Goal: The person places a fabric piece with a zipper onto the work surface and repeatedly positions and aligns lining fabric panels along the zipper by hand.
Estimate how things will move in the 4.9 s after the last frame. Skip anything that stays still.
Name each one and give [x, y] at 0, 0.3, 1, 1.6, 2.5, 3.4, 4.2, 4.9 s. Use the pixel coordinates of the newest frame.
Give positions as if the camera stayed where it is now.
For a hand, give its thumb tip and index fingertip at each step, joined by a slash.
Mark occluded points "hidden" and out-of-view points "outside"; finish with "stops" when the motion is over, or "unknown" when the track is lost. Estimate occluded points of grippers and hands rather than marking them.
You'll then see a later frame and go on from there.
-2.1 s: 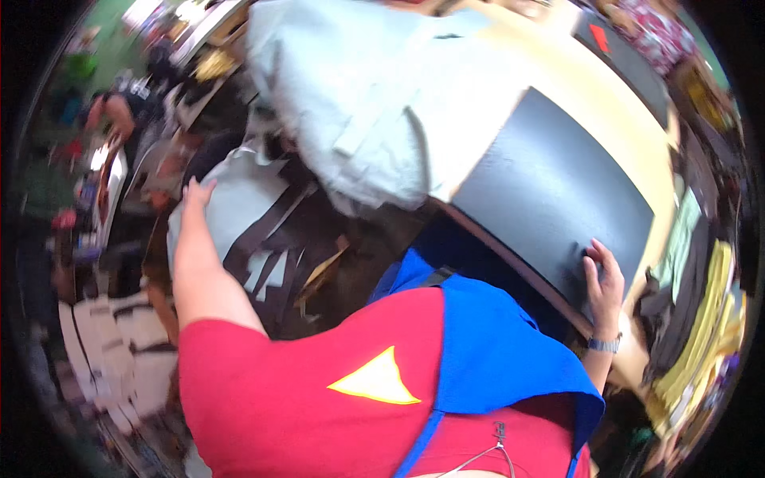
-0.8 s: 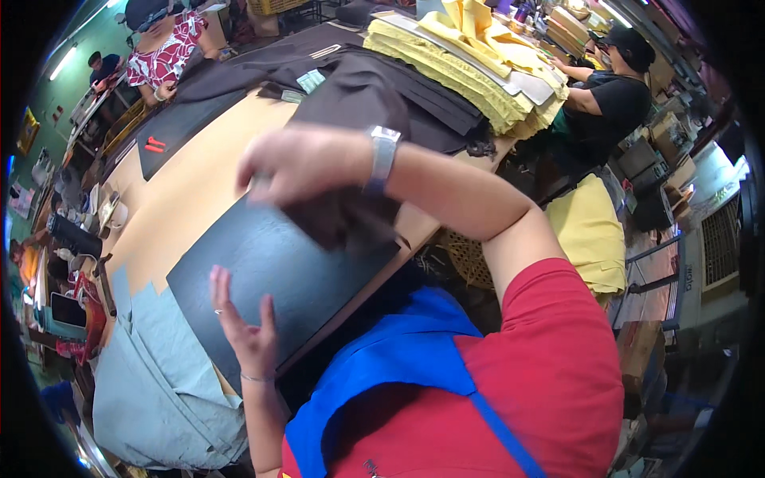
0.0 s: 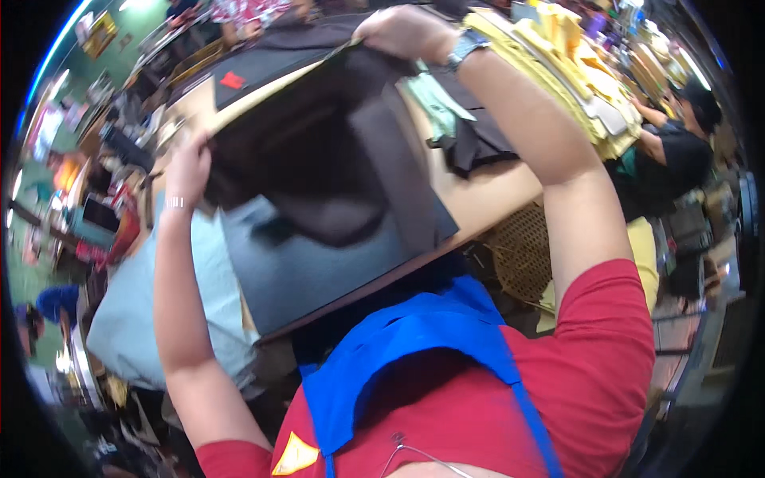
dark brown fabric panel with green zipper: [320, 146] [274, 105] [297, 184] [308, 181] stops
light blue lining fabric panel: [149, 313] [149, 313] [149, 313] [149, 313] [148, 338] [233, 311] [343, 329] [370, 297]
left hand: [205, 148]/[209, 136] [177, 179]/[186, 157] [313, 279]/[281, 245] [254, 281]/[226, 258] [171, 238]/[178, 236] [211, 288]/[210, 280] [289, 421]/[272, 412] [252, 277]/[238, 264]
right hand: [363, 44]/[359, 38] [395, 59]/[385, 53] [374, 230]/[367, 187] [406, 238]/[396, 185] [408, 226]/[400, 202] [375, 243]/[369, 214] [447, 286]/[426, 295] [407, 238]/[414, 232]

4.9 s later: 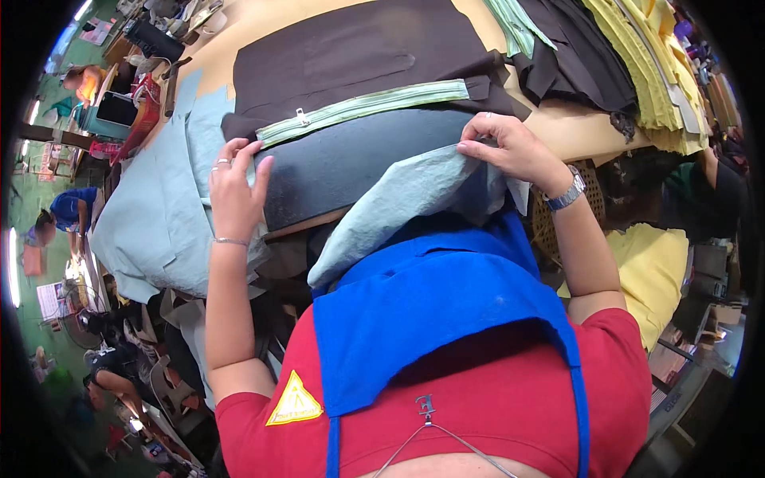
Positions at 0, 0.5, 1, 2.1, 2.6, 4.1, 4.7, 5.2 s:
light blue lining fabric panel: [406, 201] [389, 201] [361, 197] [351, 180] [356, 181] [352, 182] stops
left hand: [269, 159]/[256, 145] [321, 191]/[339, 211] [324, 177]/[321, 186] [289, 112]/[288, 107] [325, 109]/[319, 109] [289, 100]/[294, 102] [313, 108]/[311, 108] [320, 118]/[322, 112]
right hand: [460, 147]/[469, 144] [460, 153]/[464, 159] [410, 154]/[417, 154] [389, 138]/[402, 131] stops

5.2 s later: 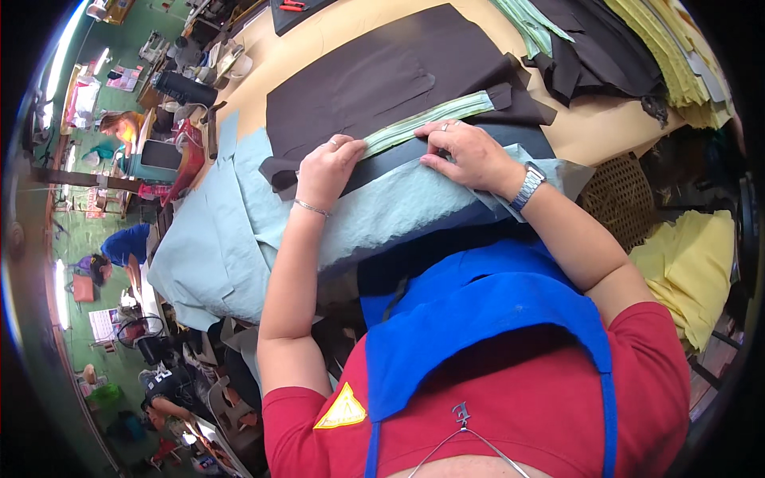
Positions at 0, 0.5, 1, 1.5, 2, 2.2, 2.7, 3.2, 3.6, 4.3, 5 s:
dark brown fabric panel with green zipper: [382, 84] [382, 84] [382, 84] [382, 84] [382, 84] [386, 105] [397, 111] stops
light blue lining fabric panel: [394, 207] [394, 205] [395, 205] [394, 207] [399, 211] [416, 207] [429, 213] [435, 199] [431, 207] [425, 199] [421, 199]
left hand: [359, 150]/[360, 145] [354, 147]/[350, 145] [354, 146]/[356, 141] [358, 147]/[356, 144] [308, 136]/[309, 134] [381, 185]/[374, 173] [395, 204]/[385, 181] [405, 206]/[386, 193] [400, 216]/[390, 210] [387, 179]/[377, 182] [387, 184]/[379, 182]
right hand: [426, 160]/[438, 152] [425, 160]/[438, 154] [426, 161]/[439, 154] [425, 160]/[439, 154] [428, 163]/[439, 157] [438, 167]/[451, 161] [456, 183]/[467, 177] [459, 163]/[469, 156] [459, 181]/[471, 174] [444, 158]/[455, 154] [445, 157]/[456, 154]

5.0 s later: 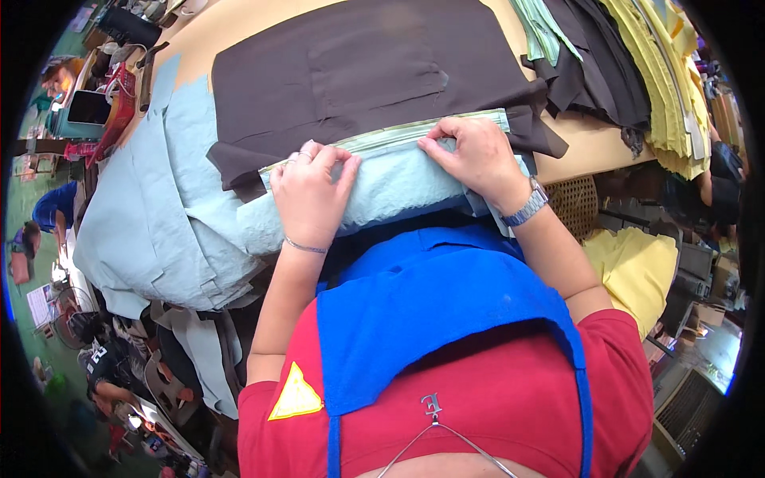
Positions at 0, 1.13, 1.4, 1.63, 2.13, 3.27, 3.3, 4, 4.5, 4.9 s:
light blue lining fabric panel: [388, 185] [405, 188] [362, 191] [366, 190] [407, 174] [422, 174] [422, 174] [397, 187] stops
left hand: [351, 161]/[341, 158] [425, 209]/[405, 147] [449, 208]/[427, 143] [452, 206]/[428, 140] [450, 207]/[428, 141] [440, 211]/[429, 141] [440, 211]/[429, 141] [439, 213]/[430, 141] [445, 212]/[437, 140] [450, 210]/[437, 140]
right hand: [424, 143]/[436, 141] [442, 139]/[451, 132] [440, 136]/[451, 132] [458, 147]/[473, 146] [545, 142]/[542, 132] [522, 141]/[521, 126] [527, 128]/[524, 108] [463, 138]/[472, 132] stops

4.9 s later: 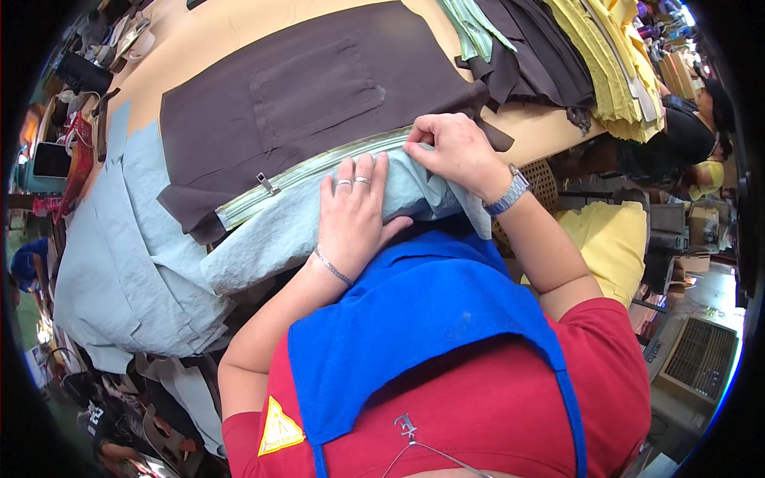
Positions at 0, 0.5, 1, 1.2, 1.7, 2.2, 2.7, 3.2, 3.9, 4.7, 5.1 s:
light blue lining fabric panel: [353, 207] [351, 207] [355, 208] [352, 207] [347, 207] [346, 206] [348, 205] [330, 217] [320, 216] stops
left hand: [406, 221]/[382, 154] [425, 218]/[393, 149] [426, 218]/[399, 147] [424, 215]/[401, 146] [446, 201]/[416, 138] [442, 205]/[415, 137] [443, 205]/[418, 136] [410, 221]/[397, 165] [292, 198]/[286, 185] [284, 193]/[273, 198] [282, 190]/[271, 197]
right hand: [408, 146]/[415, 138] [433, 146]/[433, 136] [431, 141]/[438, 137] [431, 141]/[438, 138] [431, 141]/[437, 135] [450, 134]/[453, 130] [451, 133]/[454, 130] [441, 132]/[439, 129] [332, 209]/[322, 179] [332, 210]/[316, 178] [332, 209]/[315, 180]

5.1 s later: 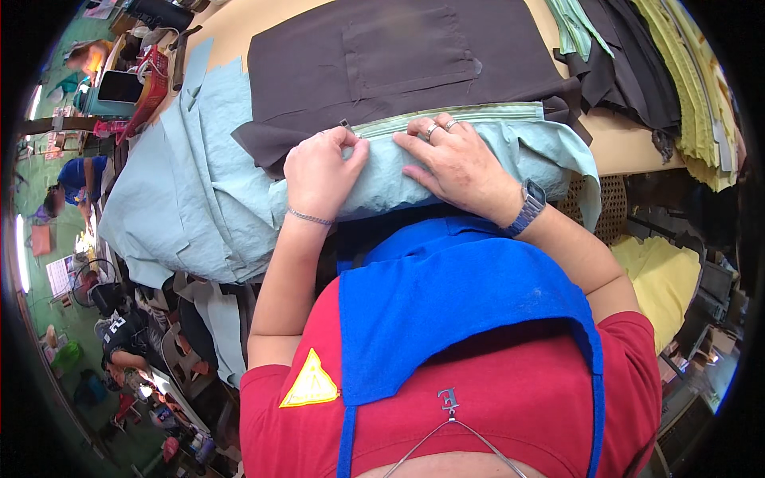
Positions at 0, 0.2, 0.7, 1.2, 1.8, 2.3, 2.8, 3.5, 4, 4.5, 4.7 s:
light blue lining fabric panel: [394, 177] [395, 177] [392, 183] [394, 182] [393, 179] [395, 179] [394, 181] [407, 176] [408, 175] [410, 175] [416, 172]
left hand: [364, 141]/[350, 146] [366, 141]/[352, 145] [351, 169]/[355, 176] [350, 182]/[341, 178] [326, 152]/[317, 155] [328, 149]/[316, 146] [328, 152]/[319, 151] [306, 163]/[302, 166] [305, 159]/[302, 162] [305, 159]/[298, 160] [302, 159]/[294, 161]
right hand: [410, 170]/[399, 137] [405, 168]/[391, 135] [398, 174]/[380, 143] [398, 175]/[381, 144] [398, 175]/[379, 142] [400, 172]/[380, 141] [399, 171]/[380, 140] [364, 185]/[348, 151] [360, 184]/[344, 149] [359, 183]/[344, 147] [349, 190]/[335, 151]

